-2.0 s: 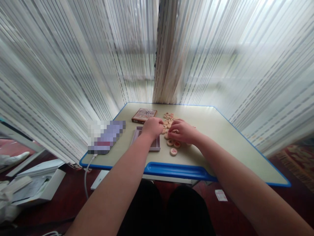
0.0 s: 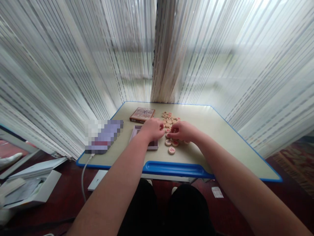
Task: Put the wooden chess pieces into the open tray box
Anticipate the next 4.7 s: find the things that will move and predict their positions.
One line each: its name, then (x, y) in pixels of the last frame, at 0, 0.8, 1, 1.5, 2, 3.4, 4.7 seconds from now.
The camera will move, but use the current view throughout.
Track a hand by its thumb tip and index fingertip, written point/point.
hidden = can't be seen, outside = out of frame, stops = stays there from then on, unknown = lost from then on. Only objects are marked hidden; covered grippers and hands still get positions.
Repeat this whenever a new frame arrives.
right hand: (168, 135)/(172, 134) (171, 134)/(170, 132) (172, 135)/(170, 135) (177, 125)/(174, 126) (177, 124)/(174, 123) (180, 121)/(178, 122) (175, 126)/(175, 126)

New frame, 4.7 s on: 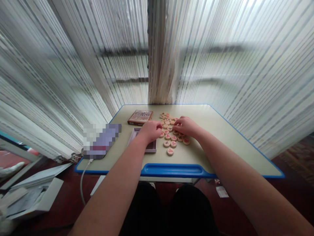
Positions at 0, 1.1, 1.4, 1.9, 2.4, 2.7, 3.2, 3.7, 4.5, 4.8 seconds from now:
right hand: (173, 127)/(173, 127) (177, 123)/(172, 121) (175, 124)/(172, 126) (172, 127)/(171, 125) (174, 126)/(172, 124) (175, 125)/(171, 125) (176, 128)/(171, 127) (168, 129)/(165, 127) (168, 129)/(166, 127) (169, 128)/(168, 129)

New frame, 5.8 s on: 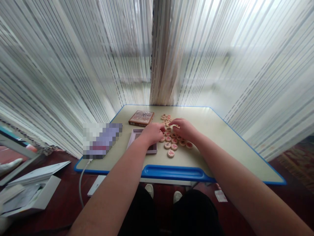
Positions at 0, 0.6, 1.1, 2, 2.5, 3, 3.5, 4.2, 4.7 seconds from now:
left hand: (160, 132)/(164, 132) (162, 130)/(166, 131) (166, 132)/(169, 134) (162, 124)/(164, 128) (162, 126)/(164, 130) (163, 126)/(164, 130) (166, 124)/(167, 123) (168, 125)/(168, 130) (169, 128)/(167, 133)
right hand: (174, 127)/(168, 125) (170, 127)/(167, 126) (170, 128)/(168, 128) (168, 129)/(166, 128) (171, 132)/(165, 133) (171, 132)/(166, 130) (170, 130)/(169, 131) stops

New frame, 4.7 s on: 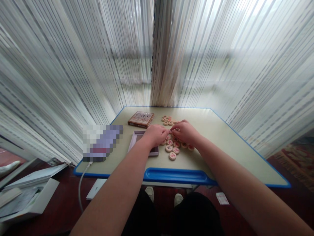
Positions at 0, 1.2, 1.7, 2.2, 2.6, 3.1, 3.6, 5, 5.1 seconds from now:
left hand: (170, 130)/(168, 135) (162, 130)/(169, 126) (165, 132)/(171, 127) (167, 134)/(170, 127) (167, 131)/(169, 126) (167, 133)/(168, 130) (164, 131)/(167, 131) stops
right hand: (173, 130)/(171, 131) (172, 130)/(171, 130) (173, 131)/(170, 129) (173, 131)/(171, 130) (173, 131)/(171, 130) (173, 131)/(171, 129) (172, 130)/(170, 130) (175, 126)/(173, 124) (176, 125)/(173, 123)

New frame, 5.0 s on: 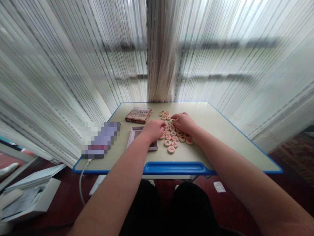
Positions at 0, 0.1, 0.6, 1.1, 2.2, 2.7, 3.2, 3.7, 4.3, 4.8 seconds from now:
round wooden chess piece: (171, 149) (171, 149) (171, 149) (171, 149) (170, 148) (179, 144) stops
left hand: (162, 126)/(166, 127) (162, 126)/(166, 127) (162, 127)/(165, 127) (161, 127)/(165, 128) (173, 153)/(172, 126) (178, 146)/(173, 126) (178, 138)/(174, 125) (165, 142)/(172, 124) (165, 135)/(170, 122) (164, 133)/(170, 122)
right hand: (173, 120)/(171, 119) (174, 119)/(171, 117) (178, 121)/(172, 120) (181, 118)/(175, 119) (188, 124)/(193, 129) (183, 125)/(188, 124) (182, 149)/(175, 119) (183, 144)/(177, 120) (191, 144)/(181, 120) (193, 141)/(185, 121)

